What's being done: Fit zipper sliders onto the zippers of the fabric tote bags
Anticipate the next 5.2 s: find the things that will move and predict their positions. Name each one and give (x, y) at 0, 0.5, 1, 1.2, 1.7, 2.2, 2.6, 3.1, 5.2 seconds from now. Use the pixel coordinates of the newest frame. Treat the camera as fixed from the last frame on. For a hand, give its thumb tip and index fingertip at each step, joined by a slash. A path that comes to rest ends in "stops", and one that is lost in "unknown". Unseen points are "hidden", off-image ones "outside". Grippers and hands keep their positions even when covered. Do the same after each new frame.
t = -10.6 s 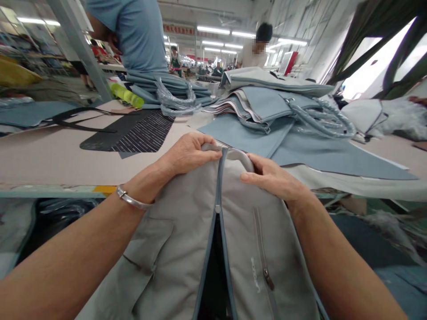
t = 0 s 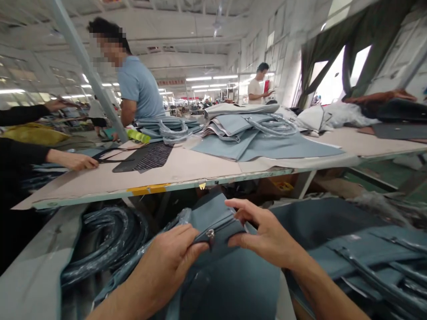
blue-gray fabric tote bag: (210, 262) (216, 256) (217, 256) (218, 253) (216, 253) (202, 258) (210, 253) (206, 242) (346, 280)
silver metal zipper slider: (211, 235) (216, 230) (216, 237) (216, 235) (220, 235) (218, 232) (273, 190) (234, 192) (214, 169)
left hand: (201, 242)/(199, 258) (205, 241)/(206, 243) (207, 244)/(211, 252) (207, 239)/(212, 247) (209, 239)/(213, 249) (216, 246)/(216, 260) (208, 246)/(214, 252) (206, 247)/(209, 252) (182, 178)/(187, 180)
right hand: (228, 243)/(222, 208) (228, 226)/(226, 211) (231, 230)/(230, 222) (232, 232)/(228, 213) (236, 229)/(228, 208) (226, 233)/(223, 238) (265, 194)/(267, 199) (232, 195)/(236, 206) unknown

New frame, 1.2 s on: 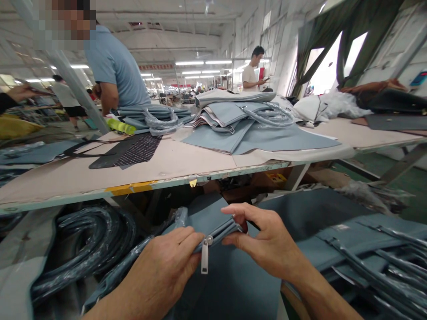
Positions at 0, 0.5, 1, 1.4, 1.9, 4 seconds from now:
blue-gray fabric tote bag: (210, 267) (207, 268) (191, 276) (201, 266) (197, 250) outside
silver metal zipper slider: (206, 251) (211, 251) (209, 253) (274, 192) (228, 194) (204, 167)
left hand: (197, 249)/(203, 257) (200, 249)/(205, 259) (208, 257)/(207, 273) (198, 258)/(205, 264) (197, 255)/(200, 261) (160, 182)/(171, 181)
right hand: (226, 239)/(222, 220) (231, 236)/(221, 214) (218, 246)/(215, 252) (264, 197)/(266, 201) (226, 196)/(230, 207) unknown

